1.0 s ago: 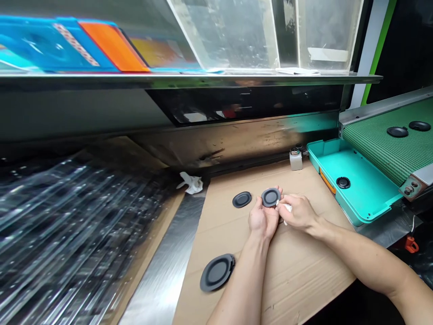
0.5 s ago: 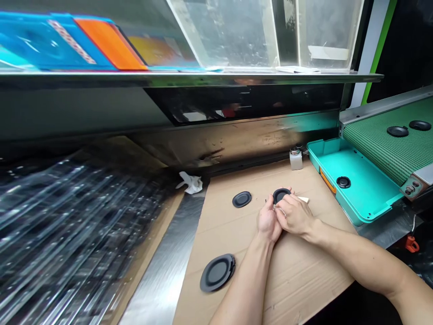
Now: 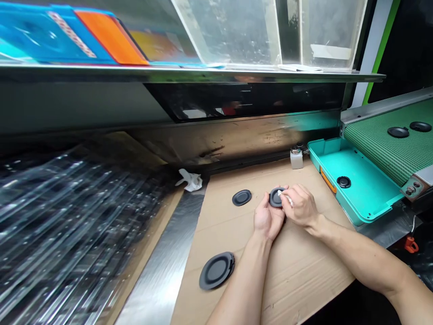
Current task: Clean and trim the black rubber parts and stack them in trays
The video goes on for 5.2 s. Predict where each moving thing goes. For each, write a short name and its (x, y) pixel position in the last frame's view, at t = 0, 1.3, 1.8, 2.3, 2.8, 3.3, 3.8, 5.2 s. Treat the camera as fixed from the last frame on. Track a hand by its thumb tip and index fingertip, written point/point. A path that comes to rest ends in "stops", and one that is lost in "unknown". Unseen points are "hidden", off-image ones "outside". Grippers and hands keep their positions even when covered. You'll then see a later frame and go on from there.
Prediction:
black round rubber cap: (277, 197) (278, 199) (277, 200) (275, 199) (264, 198) (276, 200) (265, 199) (279, 208)
small white wiping cloth: (284, 197) (283, 204) (280, 204) (292, 214) (324, 198) stops
cream half-round sponge pad: (302, 197) (302, 197) (302, 197) (302, 197) (288, 198) (285, 189) (292, 194) (286, 195)
left hand: (268, 194)/(279, 184) (270, 194)/(281, 186) (271, 196)/(281, 191) (263, 194)/(276, 189) (253, 197)/(263, 188) (268, 195)/(278, 188) (254, 195)/(269, 188) (273, 193)/(287, 201)
right hand: (280, 198)/(280, 199) (282, 203)/(281, 205) (280, 203)/(281, 206) (285, 209)/(283, 211) (286, 204)/(286, 198) (279, 204)/(274, 196) (289, 200)/(290, 197) (285, 199)/(286, 200)

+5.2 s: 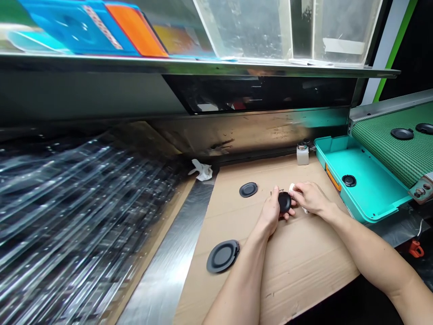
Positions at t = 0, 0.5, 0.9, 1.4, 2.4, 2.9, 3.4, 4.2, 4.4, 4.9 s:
black round rubber cap: (284, 202) (286, 204) (287, 205) (288, 206) (285, 204) (288, 206) (289, 208) (290, 208) (290, 207) (273, 198)
left hand: (279, 187)/(292, 196) (283, 193)/(292, 204) (285, 195)/(293, 208) (285, 194)/(293, 206) (283, 191)/(293, 200) (286, 192)/(294, 205) (286, 193)/(295, 206) (287, 194)/(297, 207) (287, 194)/(298, 208) (271, 192)/(284, 192)
right hand: (290, 193)/(291, 194) (290, 195)/(290, 198) (291, 196)/(291, 199) (289, 196)/(290, 199) (291, 197)/(290, 199) (291, 196)/(292, 200) (292, 198)/(292, 201) (293, 198)/(293, 202) (294, 199)/(294, 203) (300, 191)/(302, 186)

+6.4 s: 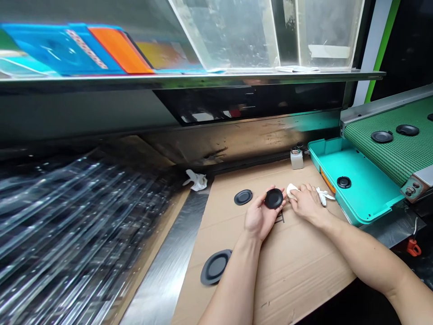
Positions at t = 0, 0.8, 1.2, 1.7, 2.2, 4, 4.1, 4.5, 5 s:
black round rubber cap: (273, 199) (281, 201) (273, 205) (263, 200) (249, 192) hidden (235, 199) stops
black round rubber cap: (382, 136) (382, 136) (382, 136) (382, 136) (382, 136) (387, 140) (378, 145) (273, 194) (275, 196)
cream half-round sponge pad: (292, 190) (291, 189) (291, 190) (292, 192) (292, 191) hidden hidden (292, 192) (274, 203)
left hand: (267, 192)/(274, 187) (285, 198)/(280, 194) (282, 203)/(277, 201) (272, 202)/(264, 187) (255, 199)/(254, 186) (376, 142)/(364, 141) (365, 145)/(351, 146) (274, 195)/(268, 187) (269, 194)/(282, 187)

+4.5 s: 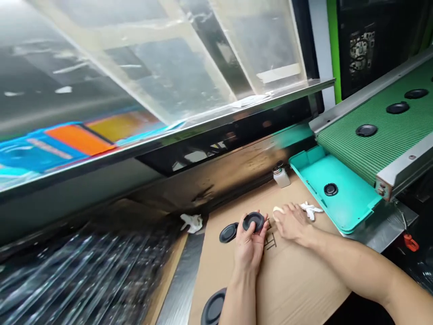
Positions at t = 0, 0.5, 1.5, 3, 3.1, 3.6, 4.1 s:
black round rubber cap: (253, 222) (260, 221) (246, 228) (260, 224) stops
small white wiping cloth: (311, 209) (311, 209) (311, 209) (260, 218) stops
cream half-round sponge pad: (278, 211) (261, 229) (277, 225) hidden hidden hidden hidden
left hand: (258, 221)/(251, 214) (257, 219)/(268, 209) (237, 225)/(246, 216) (258, 218)/(265, 211) stops
right hand: (276, 222)/(277, 217) (261, 234)/(258, 227) (284, 208)/(286, 203) (265, 222)/(266, 221) stops

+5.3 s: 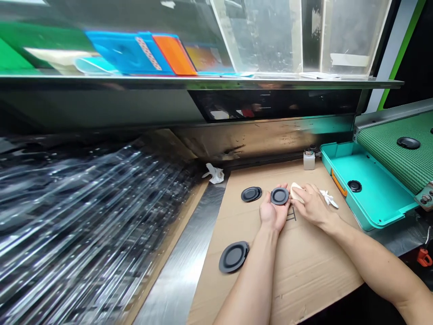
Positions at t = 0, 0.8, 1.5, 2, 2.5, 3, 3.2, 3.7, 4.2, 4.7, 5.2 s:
black round rubber cap: (279, 196) (287, 193) (275, 193) (277, 193) (293, 205) (286, 201) (287, 199) (288, 197) (275, 198) (273, 196) (281, 198)
small white wiping cloth: (328, 199) (328, 199) (316, 189) (306, 182) (294, 194) (299, 190) (297, 194) (288, 202) (310, 200) (329, 199) (329, 199)
cream half-round sponge pad: (296, 191) (285, 199) (299, 198) (302, 199) (302, 199) (302, 199) (302, 199) (302, 199) (302, 199) (301, 192) (301, 187)
left hand: (269, 191)/(279, 186) (278, 190)/(289, 186) (266, 191)/(274, 183) (266, 189)/(284, 185) (287, 189)/(299, 203) (278, 190)/(294, 193) (279, 189)/(291, 195) (280, 188)/(289, 199) (265, 190)/(283, 188) (261, 189)/(281, 185) (268, 191)/(281, 188)
right hand: (293, 203)/(291, 193) (289, 202)/(284, 192) (304, 192)/(306, 188) (309, 185)/(305, 184) (297, 198)/(298, 200) (299, 191)/(296, 191) (294, 195)/(293, 194) (292, 201)/(292, 204) (301, 194)/(301, 198) (298, 200)/(297, 195) (298, 197)/(294, 191)

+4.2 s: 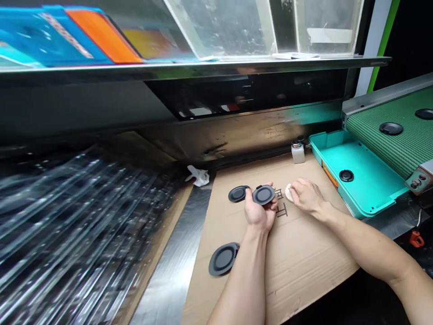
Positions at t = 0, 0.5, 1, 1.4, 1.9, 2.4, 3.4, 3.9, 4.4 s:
black round rubber cap: (263, 194) (261, 193) (271, 194) (279, 193) (284, 196) (279, 207) (229, 255) hidden hidden
black round rubber cap: (391, 128) (391, 128) (391, 128) (391, 128) (391, 128) (391, 128) (391, 128) (391, 128) (316, 161)
small white wiping cloth: (301, 194) (320, 191) stops
cream half-round sponge pad: (290, 192) (289, 186) (290, 181) (292, 184) (292, 184) (292, 186) (294, 187) hidden hidden
left hand: (252, 187)/(271, 184) (247, 186)/(268, 181) (256, 188)/(270, 184) (288, 190)/(271, 177) (301, 195)/(268, 173) (275, 195)/(275, 193) (242, 258)/(243, 244) (374, 136)/(359, 131) (318, 157)/(310, 150)
right hand: (292, 188)/(292, 191) (288, 195)/(287, 189) (288, 192)/(284, 185) (291, 195)/(289, 189) (291, 196)/(289, 189) (290, 195)/(290, 191) (292, 198)/(291, 195) (285, 205)/(284, 202) unknown

